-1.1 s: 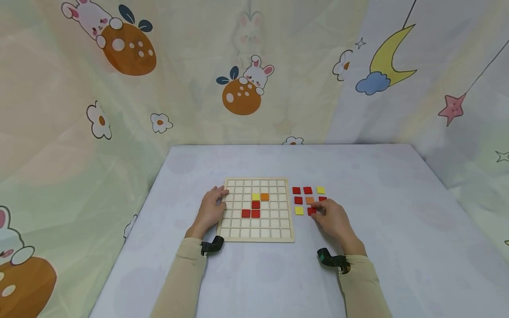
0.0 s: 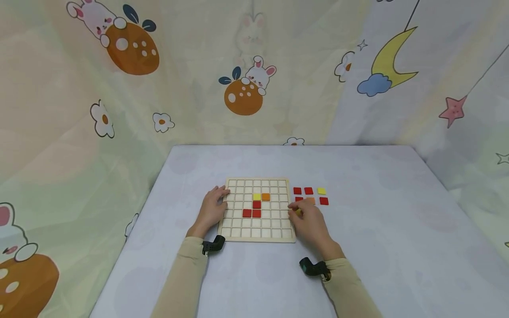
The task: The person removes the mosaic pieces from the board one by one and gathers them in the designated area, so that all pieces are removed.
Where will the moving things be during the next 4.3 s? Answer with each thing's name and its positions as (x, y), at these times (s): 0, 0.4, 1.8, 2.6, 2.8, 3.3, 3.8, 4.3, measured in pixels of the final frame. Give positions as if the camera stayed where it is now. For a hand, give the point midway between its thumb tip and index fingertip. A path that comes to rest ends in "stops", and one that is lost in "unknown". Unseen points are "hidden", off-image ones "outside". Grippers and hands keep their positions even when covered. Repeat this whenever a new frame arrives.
red square mosaic tile: (256, 213) (256, 213) (256, 213) (257, 214) (257, 213) (258, 210) (269, 208) (277, 204)
right hand: (291, 212) (277, 215) (259, 214) (258, 213) (258, 214) (259, 212) (270, 209) (278, 206)

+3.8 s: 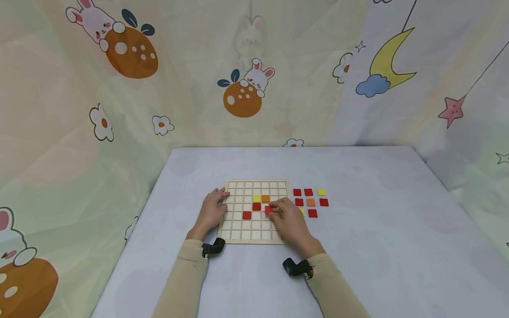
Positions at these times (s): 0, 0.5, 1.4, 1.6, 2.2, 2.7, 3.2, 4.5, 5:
red square mosaic tile: (269, 209) (276, 206) (300, 199) (305, 200) (316, 202) (321, 206) (326, 209) (327, 214) (327, 213)
right hand: (270, 211) (277, 207) (304, 200) (308, 200) (320, 202) (325, 207) (330, 210) (330, 215) (332, 206)

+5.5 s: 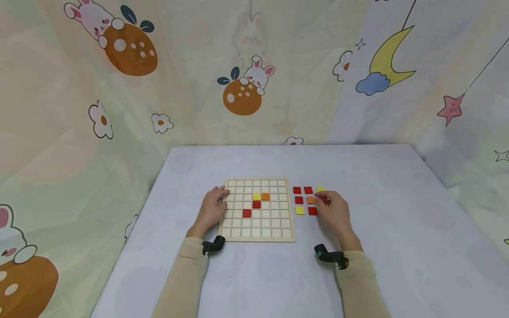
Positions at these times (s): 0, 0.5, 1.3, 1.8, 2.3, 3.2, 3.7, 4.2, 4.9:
orange square mosaic tile: (266, 196) (266, 196) (266, 196) (266, 196) (266, 196) (266, 196) (266, 197) (266, 197) (277, 201)
right hand: (319, 199) (303, 199) (277, 200) (270, 198) (268, 197) (266, 197) (266, 197) (267, 197) (278, 201)

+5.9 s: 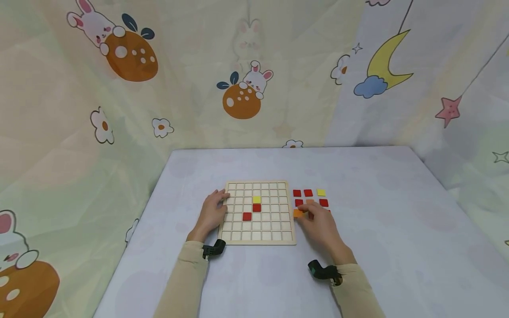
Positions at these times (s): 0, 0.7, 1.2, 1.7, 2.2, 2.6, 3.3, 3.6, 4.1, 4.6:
orange square mosaic tile: (298, 214) (303, 221) stops
right hand: (300, 214) (305, 223) (305, 226) (304, 227) (305, 226) (303, 219) (281, 218) (270, 218) (258, 217) (251, 215)

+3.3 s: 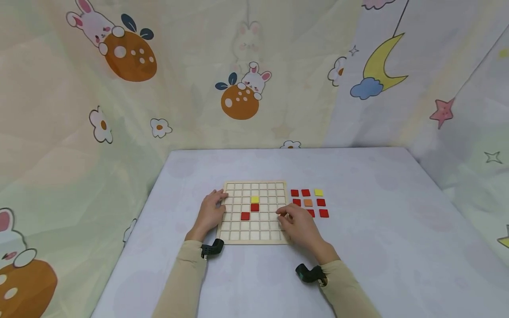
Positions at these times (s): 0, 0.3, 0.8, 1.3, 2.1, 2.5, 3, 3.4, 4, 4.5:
red square mosaic tile: (245, 216) (245, 216) (245, 216) (245, 216) (245, 216) (245, 216) (245, 216) (249, 213) (259, 216) (270, 217)
right hand: (279, 218) (269, 218) (257, 217) (249, 215) (247, 218) (246, 218) (245, 218) (249, 214) (260, 217) (270, 218)

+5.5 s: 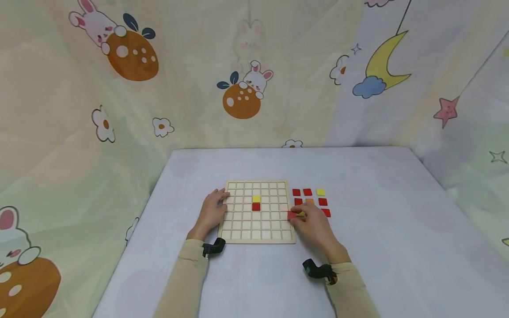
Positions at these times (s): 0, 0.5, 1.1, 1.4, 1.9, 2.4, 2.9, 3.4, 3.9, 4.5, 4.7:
red square mosaic tile: (292, 216) (304, 215) (313, 223) stops
right hand: (293, 217) (307, 217) (314, 225) (315, 227) (316, 227) (316, 225) (307, 214) (290, 211) (273, 210) (262, 208) (260, 208)

